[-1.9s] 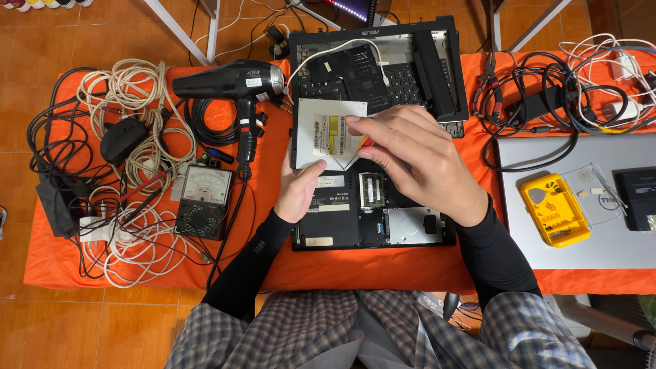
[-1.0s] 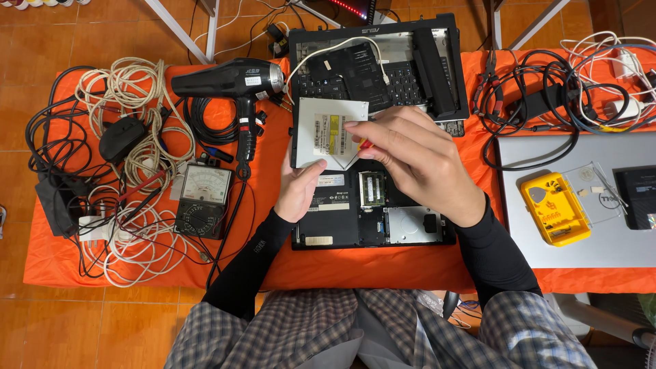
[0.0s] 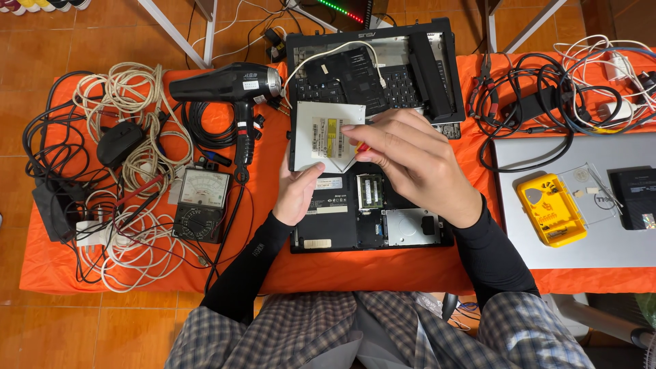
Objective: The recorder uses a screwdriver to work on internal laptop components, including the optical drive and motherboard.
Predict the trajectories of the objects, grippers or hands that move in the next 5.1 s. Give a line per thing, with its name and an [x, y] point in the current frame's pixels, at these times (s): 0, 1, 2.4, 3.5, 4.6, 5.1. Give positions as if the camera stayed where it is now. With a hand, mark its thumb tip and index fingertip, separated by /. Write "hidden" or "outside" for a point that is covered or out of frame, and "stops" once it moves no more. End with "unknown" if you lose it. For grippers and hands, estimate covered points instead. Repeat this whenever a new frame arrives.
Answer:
silver optical drive with yellow label: [329, 136] [329, 136] [331, 137] [363, 156] [395, 148] [396, 149]
small yellow and red screwdriver: [360, 151] [361, 151] [360, 154] [417, 191] [431, 200] [430, 202]
left hand: [320, 167]/[308, 133] [320, 167]/[307, 132] [321, 168]/[308, 133] [342, 184]/[339, 145] [392, 339]/[397, 364] [387, 336]/[379, 362]
right hand: [356, 157]/[350, 128] [356, 160]/[350, 128] [356, 159]/[350, 134] [396, 148]/[401, 166] [428, 152]/[422, 164] [427, 153]/[422, 166]

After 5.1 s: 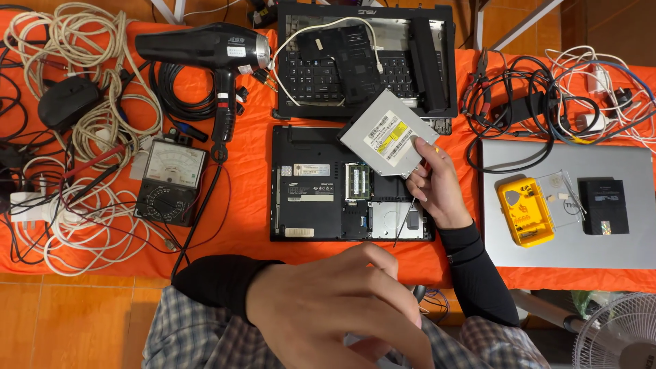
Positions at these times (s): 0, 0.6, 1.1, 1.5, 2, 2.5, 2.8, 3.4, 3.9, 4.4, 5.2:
left hand: [388, 333]/[383, 362] [384, 342]/outside [384, 332]/outside [380, 306]/outside [382, 300]/outside [386, 307]/[414, 368] [381, 313]/outside [384, 309]/outside [383, 304]/[395, 368] [378, 305]/[390, 366] [392, 330]/[391, 365]

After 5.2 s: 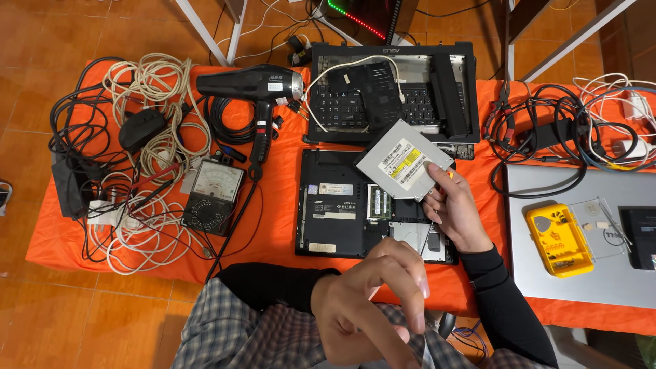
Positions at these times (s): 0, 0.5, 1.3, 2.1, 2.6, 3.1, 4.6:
left hand: [407, 338]/[404, 366] [394, 333]/[379, 324] [390, 356]/[387, 347] [406, 368]/outside outside [349, 301]/[350, 315] outside

